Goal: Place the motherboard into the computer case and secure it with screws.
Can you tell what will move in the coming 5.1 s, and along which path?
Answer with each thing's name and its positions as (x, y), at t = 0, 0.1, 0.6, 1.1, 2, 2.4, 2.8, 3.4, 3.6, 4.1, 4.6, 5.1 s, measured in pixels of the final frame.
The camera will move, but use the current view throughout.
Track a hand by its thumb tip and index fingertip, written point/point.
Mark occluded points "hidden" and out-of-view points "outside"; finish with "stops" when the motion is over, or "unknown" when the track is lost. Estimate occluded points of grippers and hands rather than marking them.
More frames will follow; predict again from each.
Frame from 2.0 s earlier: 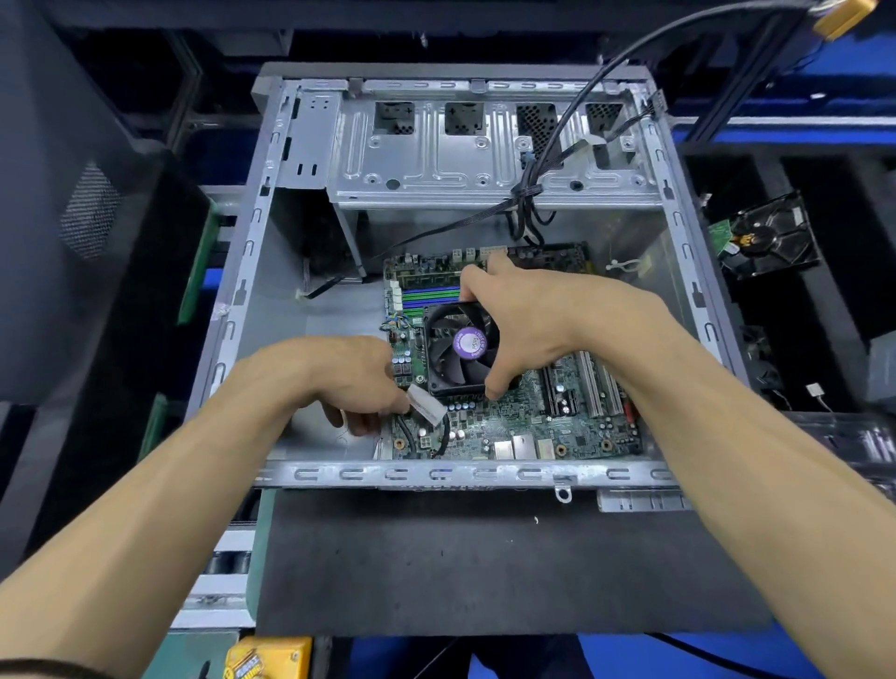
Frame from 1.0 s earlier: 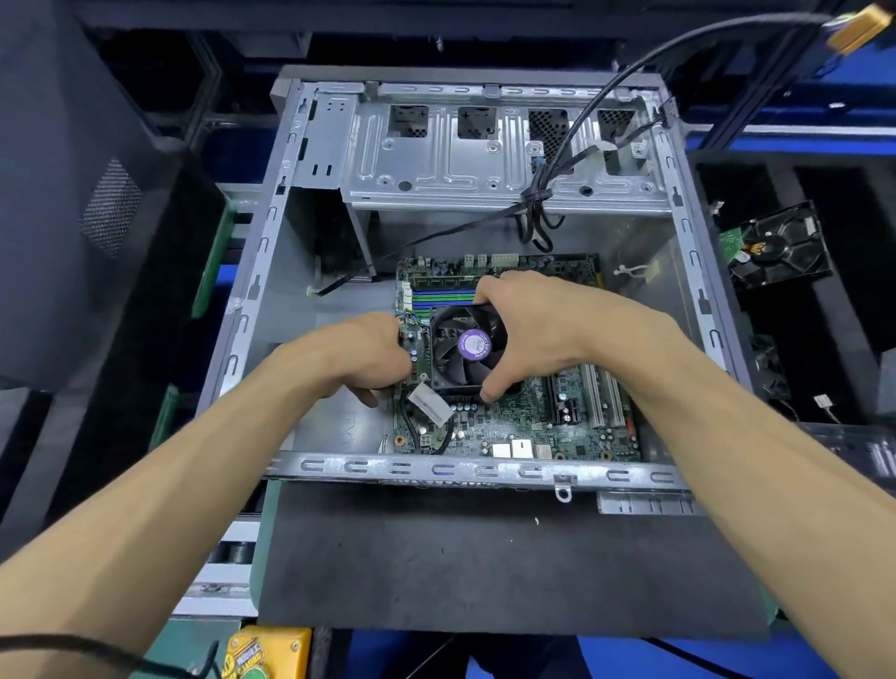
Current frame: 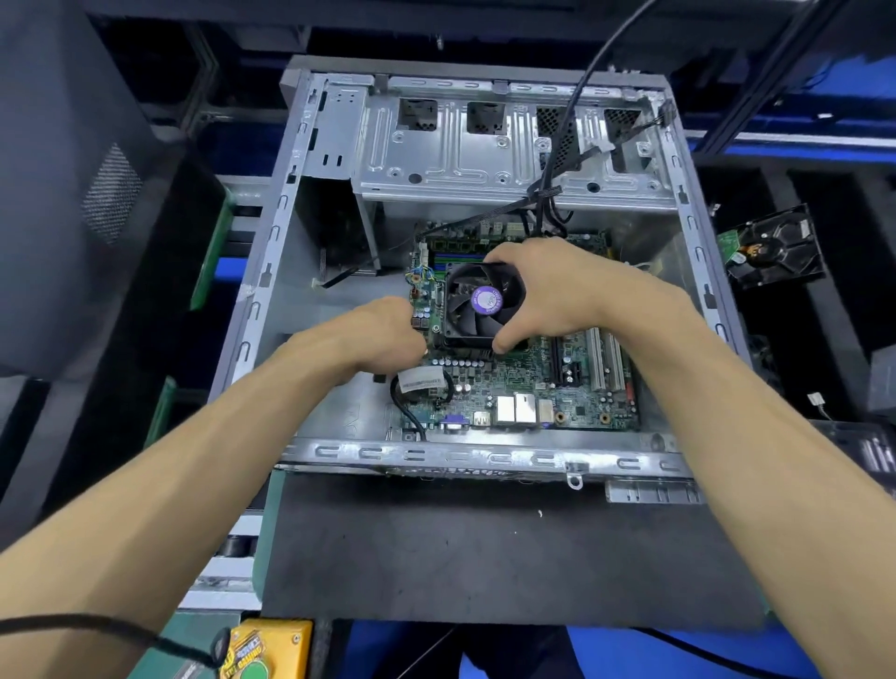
green motherboard with CPU fan: (518, 333) (518, 336) (510, 330) (517, 348) (521, 357) (522, 353) (522, 361) (524, 363) (522, 362) (521, 358) (521, 359) (520, 344)
left hand: (398, 347)/(409, 330) (395, 354)/(407, 338) (393, 332)/(401, 312) (406, 353)/(406, 319) (407, 377)/(402, 386) (413, 387)/(407, 384) (416, 389)/(405, 392) (418, 391)/(402, 405) (417, 391)/(406, 407) (416, 388)/(403, 402) (414, 381)/(404, 400) (421, 361)/(404, 365)
right hand: (488, 351)/(485, 255) (491, 356)/(485, 260) (476, 347)/(475, 249) (492, 374)/(489, 284) (492, 386)/(473, 289) (496, 382)/(469, 286) (493, 388)/(475, 294) (500, 399)/(476, 302) (497, 397)/(473, 303) (497, 390)/(468, 304) (495, 390)/(460, 309) (497, 365)/(466, 280)

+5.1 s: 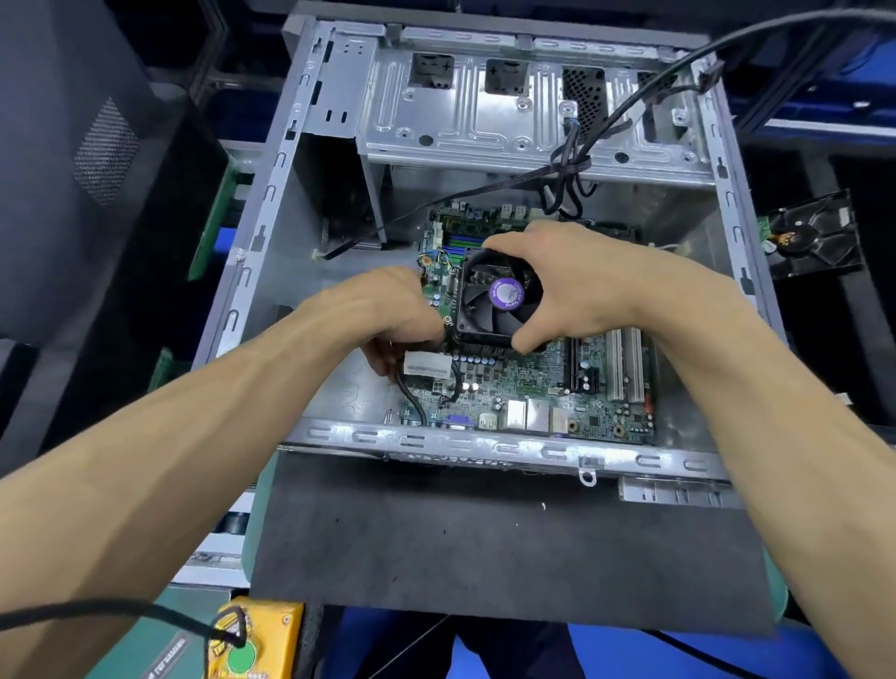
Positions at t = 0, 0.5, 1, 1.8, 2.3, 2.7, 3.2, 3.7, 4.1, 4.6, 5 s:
green motherboard with CPU fan: (532, 326) (521, 318) (514, 310) (518, 327) (523, 325) (521, 328) (540, 329) (536, 340) (543, 347) (540, 350) (535, 347)
black cable with orange connector: (728, 38) (728, 38) (728, 38) (728, 38) (728, 38) (769, 125) (776, 129) (739, 144) stops
left hand: (425, 341)/(407, 345) (411, 326)/(400, 340) (405, 332)/(393, 349) (414, 357)/(394, 367) (454, 307)/(403, 287) (479, 363)/(481, 263) (497, 364)/(503, 260) (489, 377)/(503, 280) (495, 385)/(505, 296) (510, 392)/(507, 299) (456, 270)/(450, 284)
right hand: (506, 348)/(476, 256) (491, 340)/(469, 236) (485, 340)/(455, 244) (550, 256)/(570, 255) (596, 216)/(589, 229) (609, 164)/(591, 228) (605, 167)/(585, 227) (576, 215)/(562, 242) (544, 251)/(534, 268) (541, 249)/(532, 265) (491, 281)/(494, 281)

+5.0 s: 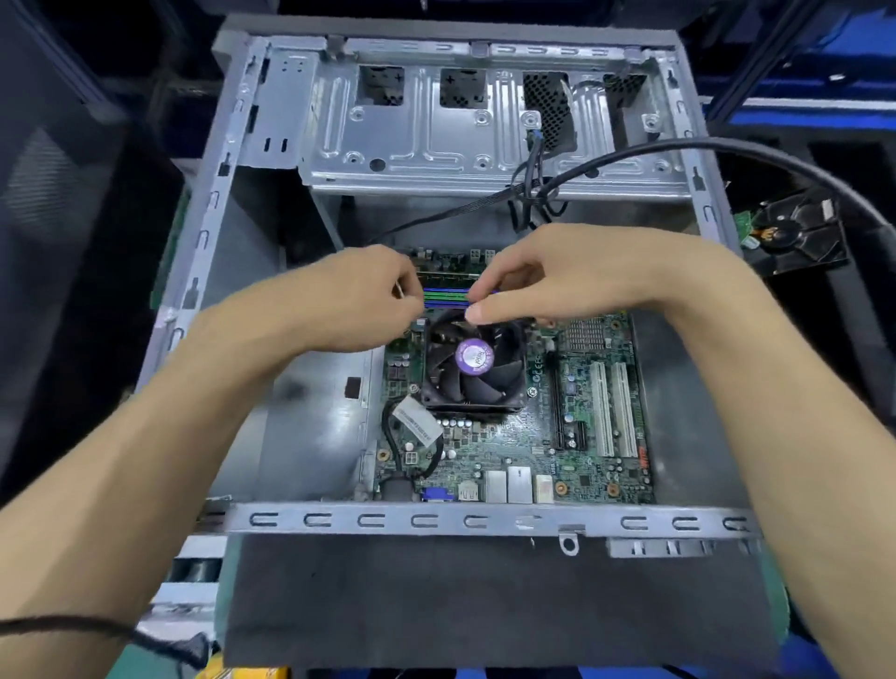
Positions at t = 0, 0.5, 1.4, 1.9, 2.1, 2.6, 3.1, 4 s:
green motherboard with CPU fan: (510, 384) (504, 380) (500, 386) (498, 386) (500, 385) (517, 366) stops
left hand: (423, 300)/(418, 313) (412, 311)/(370, 351) (435, 365)/(371, 366) (432, 374)/(392, 344) (437, 373)/(422, 320) (439, 376)/(429, 333) (436, 362)/(414, 280) (864, 586)/outside
right hand: (457, 318)/(463, 311) (457, 417)/(429, 300) (455, 426)/(445, 321) (453, 435)/(437, 320) (445, 435)/(439, 324) (371, 349)/(460, 348) (414, 343)/(447, 295) outside

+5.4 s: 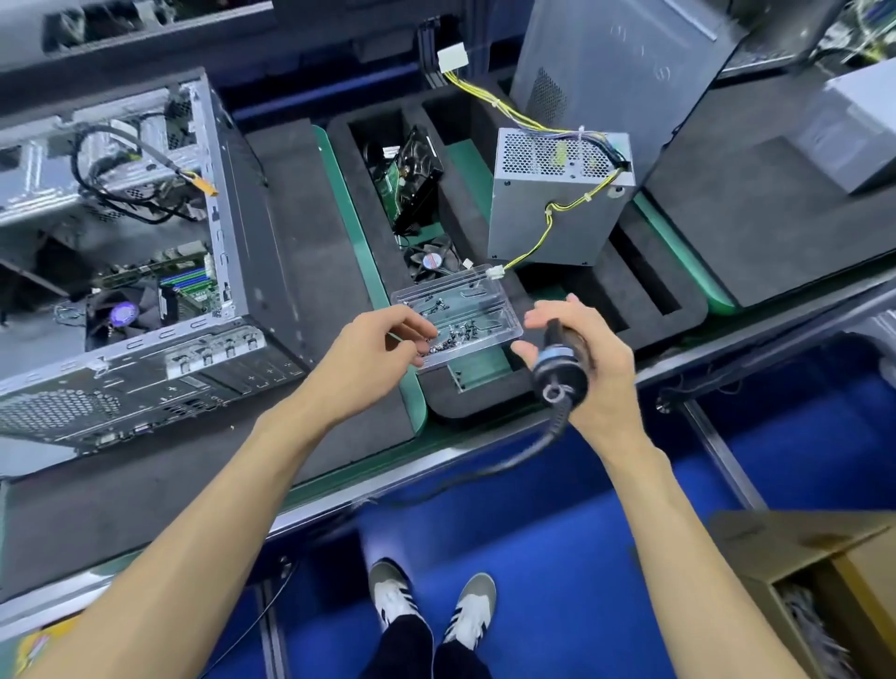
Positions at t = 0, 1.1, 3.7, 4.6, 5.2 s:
black electric screwdriver: (559, 364) (722, 299) (303, 209) (19, 78) (26, 46)
left hand: (396, 346)/(432, 341) (451, 320)/(460, 321) outside outside outside
right hand: (517, 355)/(532, 326) (730, 243)/(708, 277) (321, 87)/(302, 146) outside outside

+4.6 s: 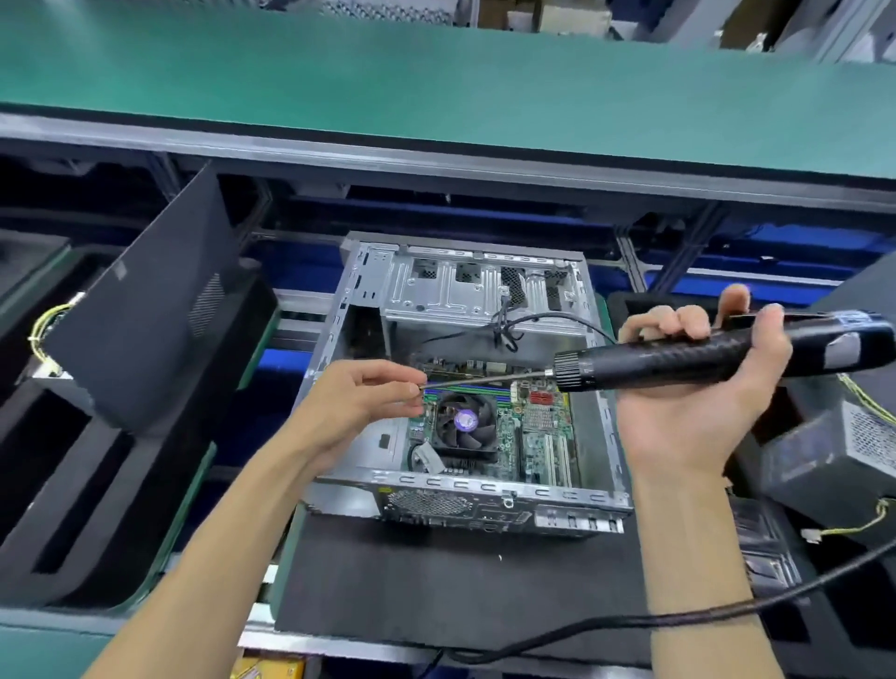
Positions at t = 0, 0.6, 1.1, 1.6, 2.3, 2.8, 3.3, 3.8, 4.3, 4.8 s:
black electric screwdriver: (707, 356) (662, 305) (642, 304) (573, 278) (532, 274) (496, 302) (478, 314) (476, 320) (446, 328) (429, 333)
small screw: (424, 385) (429, 387) (437, 387) (413, 402) (394, 403) (383, 435) (383, 444) (385, 444) (380, 438) (372, 441)
short black cable with white label: (427, 458) (427, 458) (428, 452) (406, 469) (425, 454) stops
left hand: (416, 393)/(424, 383) (422, 393)/(432, 378) (407, 433)/(417, 432) (372, 452)/(402, 477) (368, 457)/(416, 469) (360, 414)/(397, 401) (365, 414)/(389, 411) (366, 411)/(390, 408) (367, 409)/(388, 409) (349, 449)/(375, 414)
right hand: (753, 309)/(722, 303) (688, 257)/(674, 268) (663, 258)/(645, 265) (555, 251)/(548, 262) (511, 251)/(507, 262) (463, 289)/(463, 298) (442, 313)/(442, 318) (434, 322)/(435, 325) (398, 339)/(399, 336) (382, 356)/(389, 352)

